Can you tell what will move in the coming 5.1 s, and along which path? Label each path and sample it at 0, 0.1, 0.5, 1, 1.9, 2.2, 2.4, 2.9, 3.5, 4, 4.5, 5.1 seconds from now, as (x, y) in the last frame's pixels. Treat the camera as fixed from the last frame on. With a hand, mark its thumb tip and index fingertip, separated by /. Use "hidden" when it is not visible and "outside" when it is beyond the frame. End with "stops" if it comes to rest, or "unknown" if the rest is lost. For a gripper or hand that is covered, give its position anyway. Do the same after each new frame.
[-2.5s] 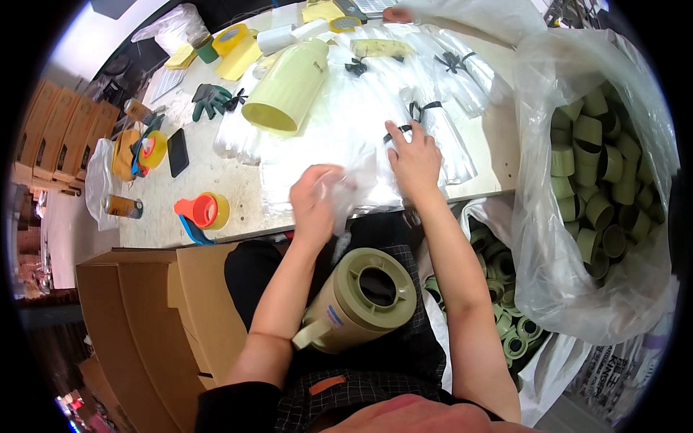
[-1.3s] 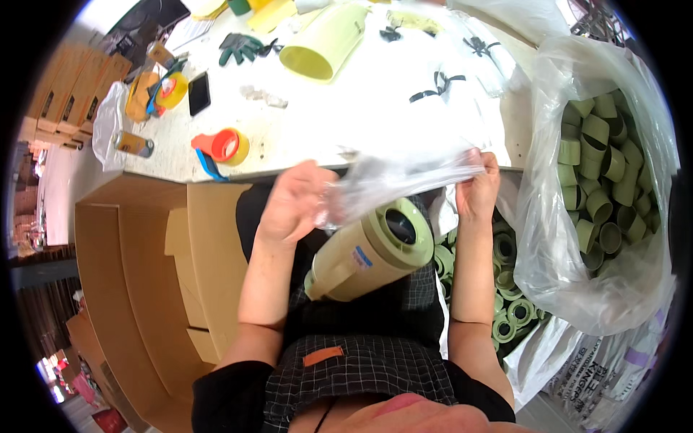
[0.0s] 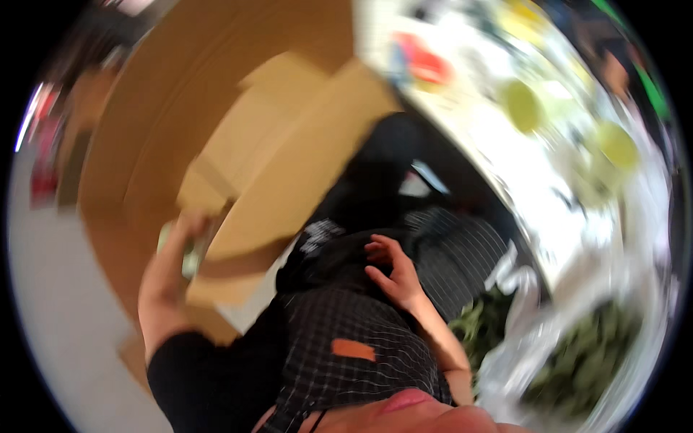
pale green thermos jug with cap and base: (186, 247) (199, 274) (204, 254) hidden hidden hidden hidden hidden hidden hidden hidden hidden
pale green thermos jug body: (602, 162) (602, 162) (565, 285) (594, 313) (476, 199) (480, 216) (479, 223) (539, 248) (533, 250) (543, 225) (466, 245) (480, 268)
green cup-shaped cap: hidden hidden hidden hidden (518, 323) (479, 284) (517, 302) (530, 281) (512, 291) (498, 269) (407, 263) (404, 260)
left hand: (209, 225)/(213, 224) (221, 223)/(232, 225) (245, 152)/(250, 126) (470, 197)/(495, 188) (430, 135)/(439, 141) (421, 152)/(433, 158) (418, 157)/(430, 162) (434, 159)/(443, 153) (445, 162)/(446, 155) (461, 164)/(462, 122) (436, 221)/(445, 202) (442, 244)/(454, 226)
right hand: (365, 268)/(371, 235) (391, 264)/(401, 238) (516, 250)/(518, 247) (532, 298)/(541, 284) (531, 343)/(534, 327) (463, 289)/(497, 278) (510, 308)/(532, 295) (524, 299)/(553, 265) (499, 303)/(525, 277) (516, 279)/(516, 256) (468, 307)/(475, 313) (434, 324)/(448, 326)

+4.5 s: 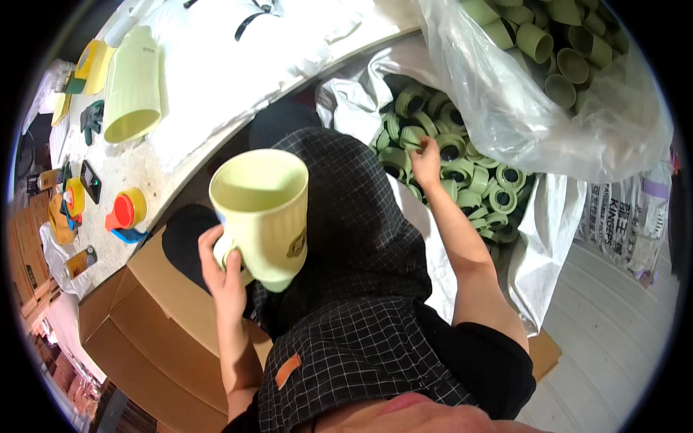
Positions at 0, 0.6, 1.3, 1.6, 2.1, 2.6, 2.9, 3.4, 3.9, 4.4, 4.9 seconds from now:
pale green thermos jug body: (263, 216) (287, 223) (283, 221) (270, 240) (274, 233) (274, 247) (289, 234) (274, 247) (267, 234) (268, 241) (268, 241)
green base ring: hidden hidden (397, 105) (265, 198) (251, 198) (259, 211) (284, 205) (283, 208) (264, 187) (272, 196) (272, 196)
clear plastic bag: hidden hidden hidden hidden hidden hidden hidden hidden (196, 104) (221, 105) (261, 127)
left hand: (234, 249)/(221, 228) (253, 252)/(242, 227) (248, 257)/(241, 232) (250, 262)/(239, 235) (286, 273)/(252, 245) (259, 272)/(242, 249) (273, 278)/(246, 259) (202, 105)/(204, 107) (206, 68)/(210, 75) (240, 130)/(259, 134) (223, 149)/(219, 149)
right hand: (409, 147)/(421, 137) (428, 181)/(437, 163) (406, 111)/(397, 95) (309, 233)/(265, 194) (275, 209)/(259, 175) (291, 241)/(270, 191) (266, 176)/(253, 133) (264, 200)/(249, 160) (239, 177)/(228, 162) (263, 129)/(262, 127) (344, 122)/(345, 123)

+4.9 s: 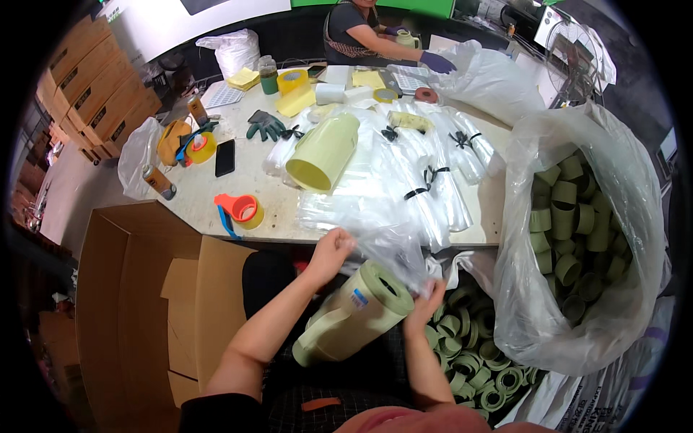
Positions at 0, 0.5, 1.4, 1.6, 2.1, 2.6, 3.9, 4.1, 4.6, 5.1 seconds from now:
pale green thermos jug body: (349, 316) (283, 284) (187, 412) stops
green base ring: (387, 288) (274, 243) hidden hidden hidden hidden hidden hidden hidden hidden
clear plastic bag: (392, 251) (289, 268) (189, 406) stops
pale green thermos jug body: (323, 153) (323, 153) (323, 153) (323, 153) (323, 147) (304, 197) (361, 327) (356, 311) (345, 314) (351, 324)
green cup-shaped cap: hidden hidden hidden hidden (543, 266) (412, 309) hidden hidden (302, 356) (299, 350)
green base ring: hidden hidden hidden hidden hidden hidden hidden (447, 315) (417, 310) (414, 277)
left hand: (353, 244)/(349, 242) (265, 332)/(242, 310) (179, 370)/(173, 349) (192, 309)/(188, 294) (312, 150)/(313, 157) (275, 217)/(280, 210) (331, 355)/(319, 316) (315, 316)/(322, 295) (309, 324)/(311, 308) (314, 324)/(323, 307)
right hand: (426, 281)/(425, 283) (310, 373)/(310, 331) (365, 332)/(366, 312) (499, 239)/(512, 227) (535, 274)/(554, 267) (413, 315)/(431, 289) (449, 328)/(462, 318) (446, 321)/(454, 310) (431, 299)/(434, 291) (413, 306)/(418, 275)

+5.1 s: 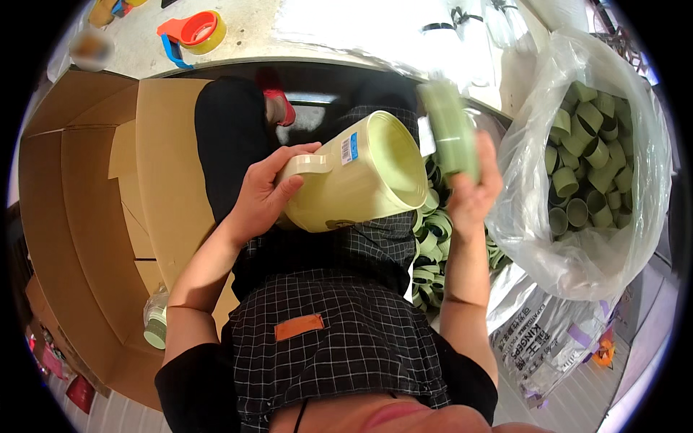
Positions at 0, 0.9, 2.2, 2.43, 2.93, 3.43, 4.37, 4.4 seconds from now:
pale green thermos jug body: (352, 176) (343, 172) (357, 166) (351, 161) (351, 161) (351, 161) (131, 312) (131, 301)
green cup-shaped cap: (284, 216) (275, 202) hidden hidden (320, 185) (179, 286) (126, 334) (127, 325)
green base ring: (449, 132) (409, 136) (398, 159) (393, 146) (393, 146) (393, 146) hidden hidden
clear plastic bag: hidden hidden (406, 31) (418, 10) (436, 87) (396, 134) (129, 304) (131, 288)
left hand: (305, 177)/(315, 152) (343, 225)/(342, 179) (389, 26)/(381, 29) (400, 8)/(398, 17) (381, 52)/(375, 69) (355, 192)/(348, 192) (134, 289)/(136, 281) (137, 289)/(139, 282)
right hand: (451, 171)/(454, 131) (408, 138)/(405, 119) (398, 147)/(399, 104) (416, 100)/(415, 87) (441, 108)/(448, 103) (417, 173)/(415, 164) (303, 212)/(293, 198) (312, 208)/(304, 195)

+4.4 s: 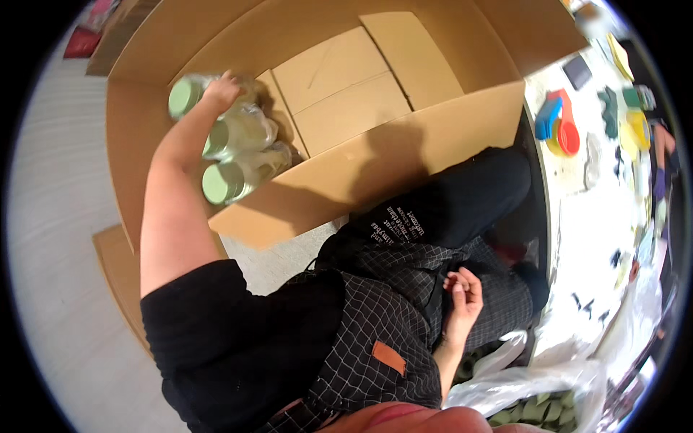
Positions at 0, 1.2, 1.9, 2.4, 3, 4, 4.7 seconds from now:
pale green thermos jug body: (217, 93) (236, 101) stops
green cup-shaped cap: (185, 97) (202, 103) stops
clear plastic bag: (238, 90) (263, 100) stops
tied bundle of plastic bags: hidden (576, 295) (572, 291) (584, 339) (576, 326) (578, 306) (583, 312)
left hand: (235, 96)/(242, 94) (560, 234)/(580, 221) stops
right hand: (457, 282)/(460, 268) (561, 298)/(580, 302) (559, 287)/(579, 293) (578, 340)/(587, 350) (573, 296)/(590, 303) (574, 296)/(586, 307) (547, 397)/(545, 397)

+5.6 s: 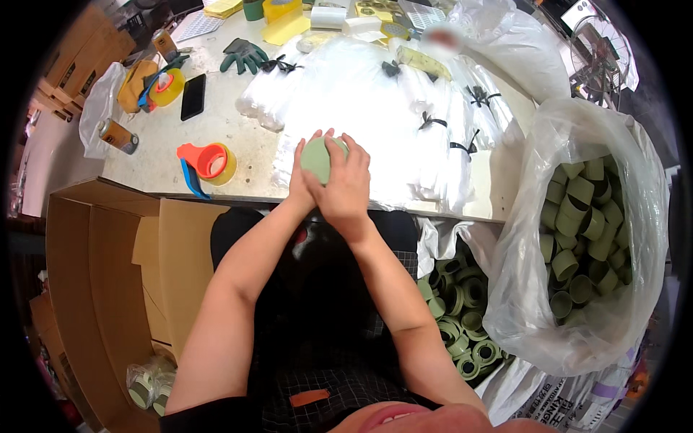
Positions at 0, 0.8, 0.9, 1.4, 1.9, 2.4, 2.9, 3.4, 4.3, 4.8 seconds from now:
green cup-shaped cap: (322, 158) (363, 160) (361, 161) (377, 157) (450, 234) (432, 251) (390, 296) (355, 338) (301, 343) hidden
pale green thermos jug body: hidden (323, 38) (322, 30) (331, 87) (313, 173) (331, 260) (353, 267) (393, 291) (365, 319) (324, 326)
green base ring: hidden hidden hidden hidden hidden hidden hidden (437, 309) (458, 279) (385, 309)
left hand: (339, 172)/(338, 142) (318, 88)/(281, 72) (319, 47)/(283, 46) (295, 140)/(289, 119) (235, 169)/(250, 152) (252, 271)/(242, 233) (211, 218)/(215, 185) (354, 305)/(331, 220) (317, 319)/(323, 285) (304, 320)/(311, 296)
right hand: (311, 172)/(332, 140) (361, 165)/(394, 146) (358, 167)/(392, 148) (378, 161)/(410, 146) (470, 241)/(474, 212) (451, 257)/(450, 213) (397, 302)/(407, 266) (425, 314)/(441, 313) (466, 283)/(468, 264) (384, 352)/(389, 304)

